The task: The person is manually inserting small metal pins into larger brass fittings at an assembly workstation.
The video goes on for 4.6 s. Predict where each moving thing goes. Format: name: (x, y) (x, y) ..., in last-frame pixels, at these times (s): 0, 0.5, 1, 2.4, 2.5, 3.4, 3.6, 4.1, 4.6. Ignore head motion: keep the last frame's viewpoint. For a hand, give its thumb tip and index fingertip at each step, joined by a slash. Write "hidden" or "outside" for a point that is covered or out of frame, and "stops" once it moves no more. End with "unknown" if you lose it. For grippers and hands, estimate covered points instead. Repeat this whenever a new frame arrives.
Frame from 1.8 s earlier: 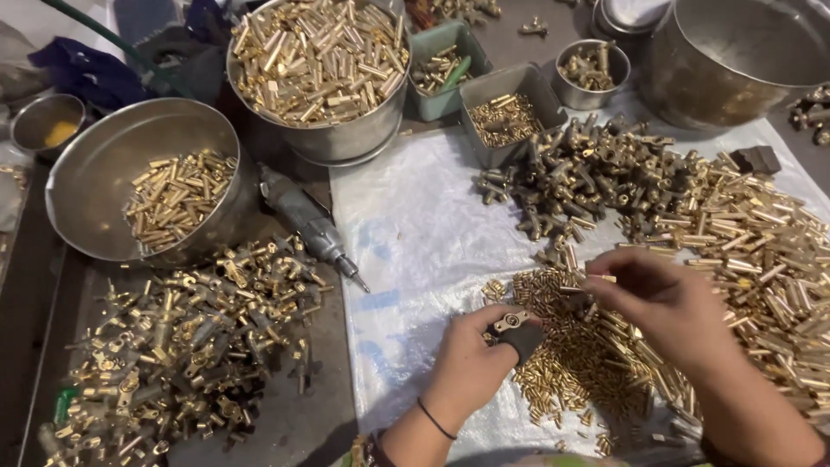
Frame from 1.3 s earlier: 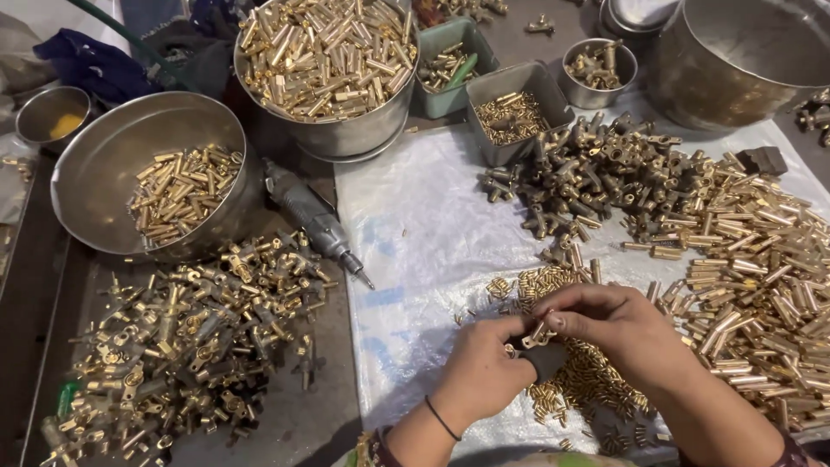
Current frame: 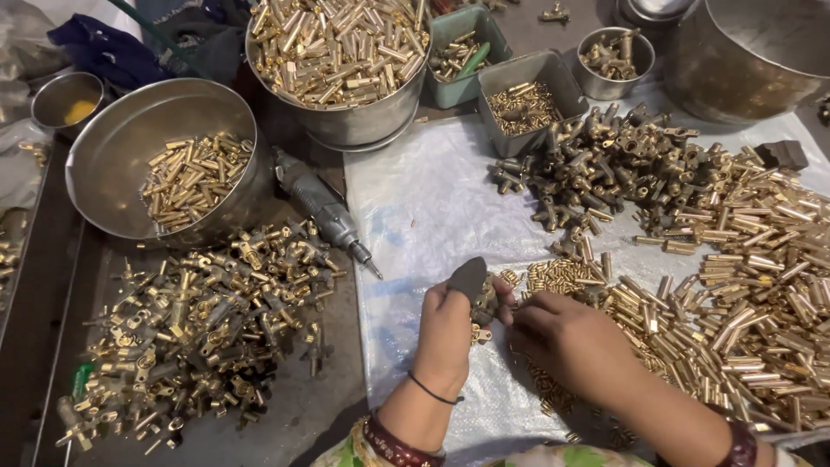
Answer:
handful of brass fittings: (482, 313) (489, 319) (505, 339) (522, 335) (509, 321) (519, 317) (510, 317) (527, 320) (542, 336)
left hand: (477, 271)/(504, 289) (471, 265)/(509, 303) (502, 289)/(521, 293) (522, 347)/(543, 319) (527, 339)/(535, 310) (533, 329)/(528, 311) (533, 337)/(533, 319) (536, 347)/(537, 329) (555, 362)/(568, 340)
right hand: (519, 346)/(510, 322) (525, 329)/(523, 308) (532, 325)/(535, 307) (629, 254)/(631, 240) (627, 251)/(631, 240) (600, 273)/(612, 260) (600, 267)/(610, 253) (558, 316)/(543, 305) (564, 328)/(552, 314)

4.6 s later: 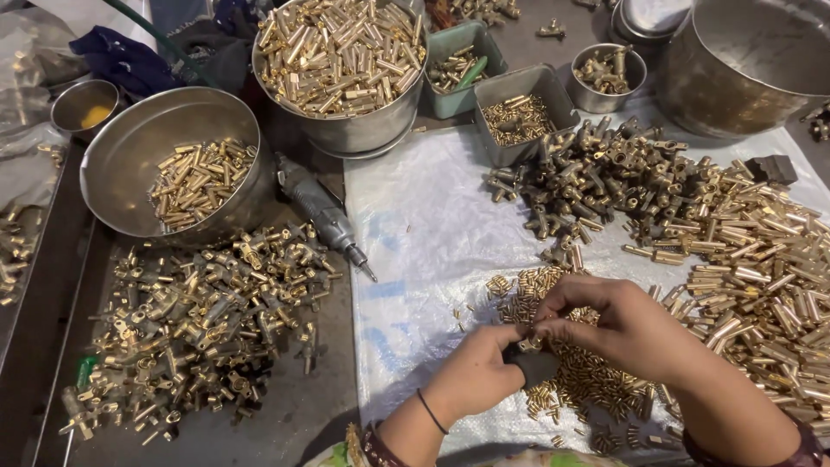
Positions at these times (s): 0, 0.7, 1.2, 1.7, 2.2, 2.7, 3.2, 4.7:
handful of brass fittings: (529, 341) (481, 323) (482, 326) (480, 326) (488, 334) (493, 326) stops
left hand: (541, 367)/(555, 346) (475, 290)/(499, 326) (472, 291)/(498, 323) (466, 287)/(491, 316) (478, 306)/(503, 316) (476, 295)/(514, 315) (489, 308)/(515, 307) (502, 348)/(521, 323)
right hand: (548, 332)/(537, 319) (515, 292)/(521, 279) (517, 290)/(520, 277) (499, 320)/(500, 308) (505, 331)/(504, 314) (512, 338)/(513, 316) (572, 255)/(573, 240) (664, 250)/(664, 237)

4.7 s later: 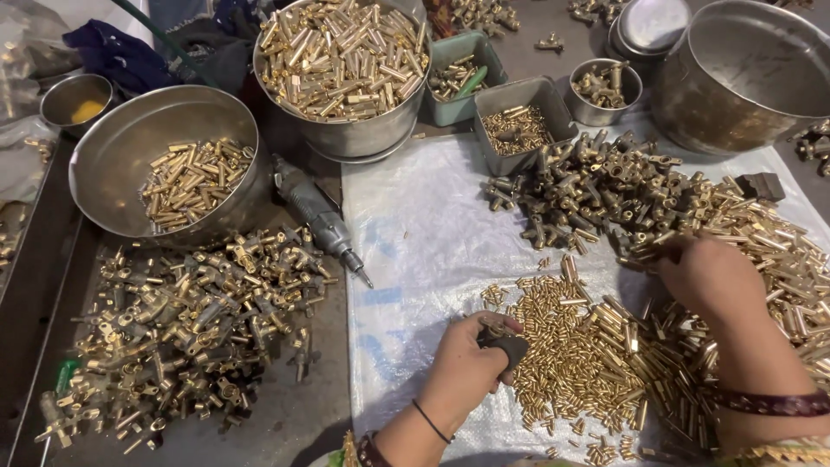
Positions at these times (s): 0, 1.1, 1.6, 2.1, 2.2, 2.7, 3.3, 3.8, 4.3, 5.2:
handful of brass fittings: (494, 332) (500, 335) (504, 338) (513, 348) (508, 344) (491, 326) (497, 331) (503, 329) (520, 347) (481, 338)
left hand: (502, 357)/(521, 332) (508, 360)/(530, 341) (513, 355)/(530, 334) (522, 365)/(531, 334) (514, 366)/(525, 341) (504, 346)/(522, 321) (510, 351)/(526, 330) (512, 354)/(527, 335) (539, 368)/(536, 349) (466, 292)/(501, 333)
right hand: (660, 262)/(660, 249) (653, 279)/(662, 262) (647, 283)/(643, 261) (539, 343)/(531, 319) (531, 342)/(527, 321) (566, 273)/(579, 260) (576, 289)/(584, 276) (552, 338)/(534, 322) (544, 330)/(537, 323) (519, 289)/(529, 279)

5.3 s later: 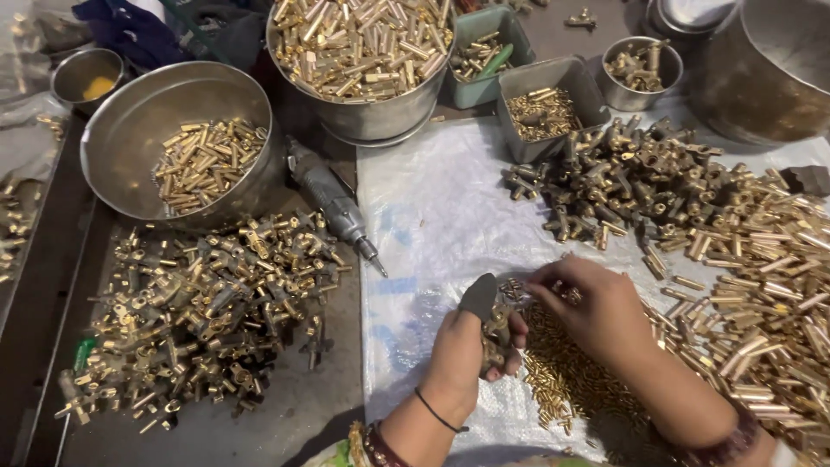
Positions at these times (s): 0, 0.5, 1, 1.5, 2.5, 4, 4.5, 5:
handful of brass fittings: (495, 337) (497, 350) (512, 343) (498, 322) (505, 325) (521, 327) (521, 332) (521, 336)
left hand: (481, 283)/(516, 327) (489, 303)/(513, 324) (510, 309)/(528, 333) (526, 328)/(529, 318) (526, 336)/(506, 310) (534, 345)/(536, 329) (539, 346)/(534, 327) (535, 345)/(546, 333)
right hand: (537, 293)/(540, 281) (520, 341)/(522, 324) (546, 299)/(551, 286) (578, 243)/(584, 222) (654, 256)/(671, 248) (592, 280)/(595, 261) (556, 307)/(542, 292) (555, 324)/(545, 308)

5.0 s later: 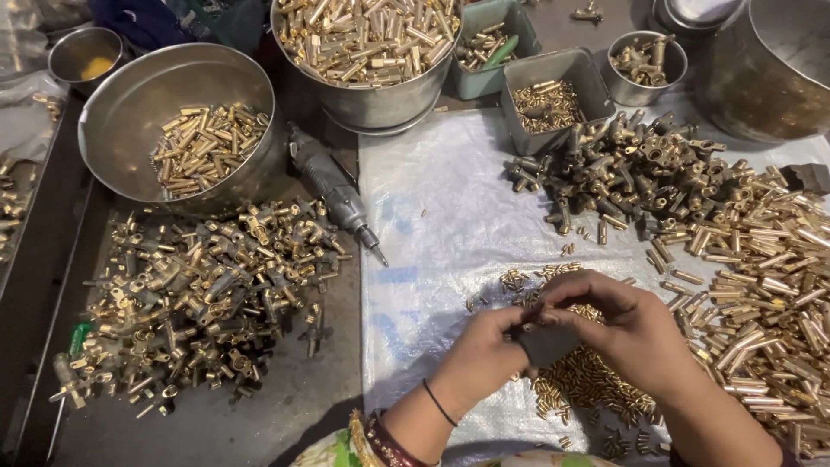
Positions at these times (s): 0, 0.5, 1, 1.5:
handful of brass fittings: (525, 331) (504, 339) (494, 327) (488, 320)
left hand: (539, 340)/(550, 329) (511, 302)/(531, 310) (484, 274)/(518, 309) (474, 273)/(503, 298)
right hand: (560, 320)/(550, 304) (554, 276)/(553, 259) (552, 280)/(553, 269) (533, 287)/(532, 274)

